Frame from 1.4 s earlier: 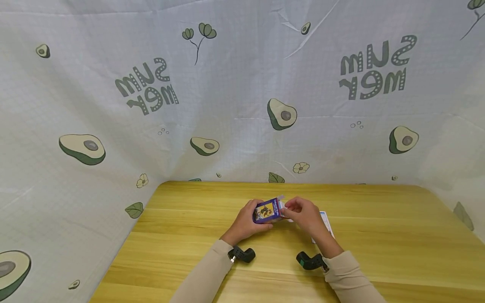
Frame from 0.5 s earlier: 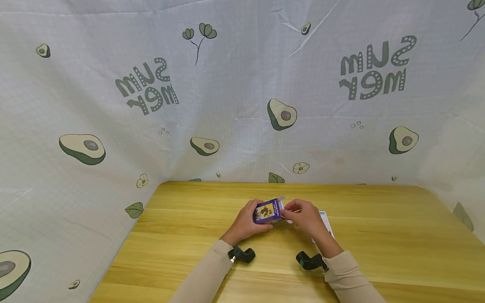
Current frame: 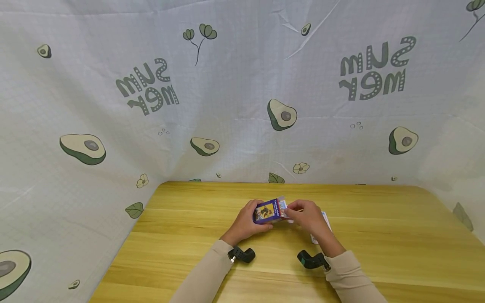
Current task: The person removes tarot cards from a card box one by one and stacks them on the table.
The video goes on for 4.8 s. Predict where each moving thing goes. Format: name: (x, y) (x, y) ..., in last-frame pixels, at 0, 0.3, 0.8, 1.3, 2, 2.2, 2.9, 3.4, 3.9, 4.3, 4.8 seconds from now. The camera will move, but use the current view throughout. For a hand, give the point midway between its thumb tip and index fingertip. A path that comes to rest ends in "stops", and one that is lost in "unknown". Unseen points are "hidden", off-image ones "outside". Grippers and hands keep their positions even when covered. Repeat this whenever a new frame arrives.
tarot card with orange figure carrying wands: (283, 208) (285, 209) (286, 209) (289, 208) (292, 207) (293, 206) (297, 206) (303, 204) (309, 202) (313, 201) (314, 201)
right hand: (296, 212) (299, 210) (301, 209) (305, 208) (312, 206) (314, 205) (323, 203) (329, 201) (335, 199) (338, 199) (339, 199)

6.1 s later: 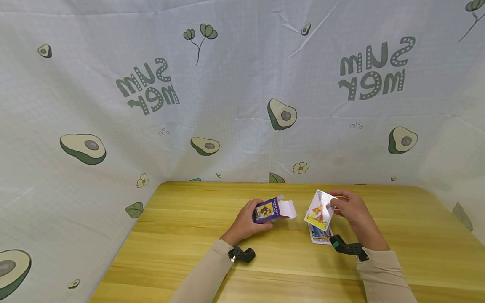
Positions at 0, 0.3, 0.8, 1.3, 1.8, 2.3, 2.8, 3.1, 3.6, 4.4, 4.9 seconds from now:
tarot card with orange figure carrying wands: (321, 210) (324, 212) (323, 217) (323, 221) (324, 222) (322, 223) stops
right hand: (339, 199) (339, 197) (338, 203) (337, 207) (338, 209) (338, 211) (337, 212) stops

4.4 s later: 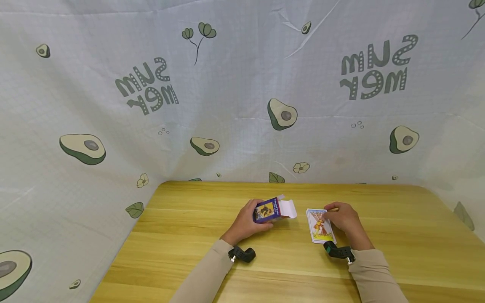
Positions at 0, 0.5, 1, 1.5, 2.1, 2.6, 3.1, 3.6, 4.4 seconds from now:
left hand: (279, 215) (278, 215) (278, 215) (274, 211) stops

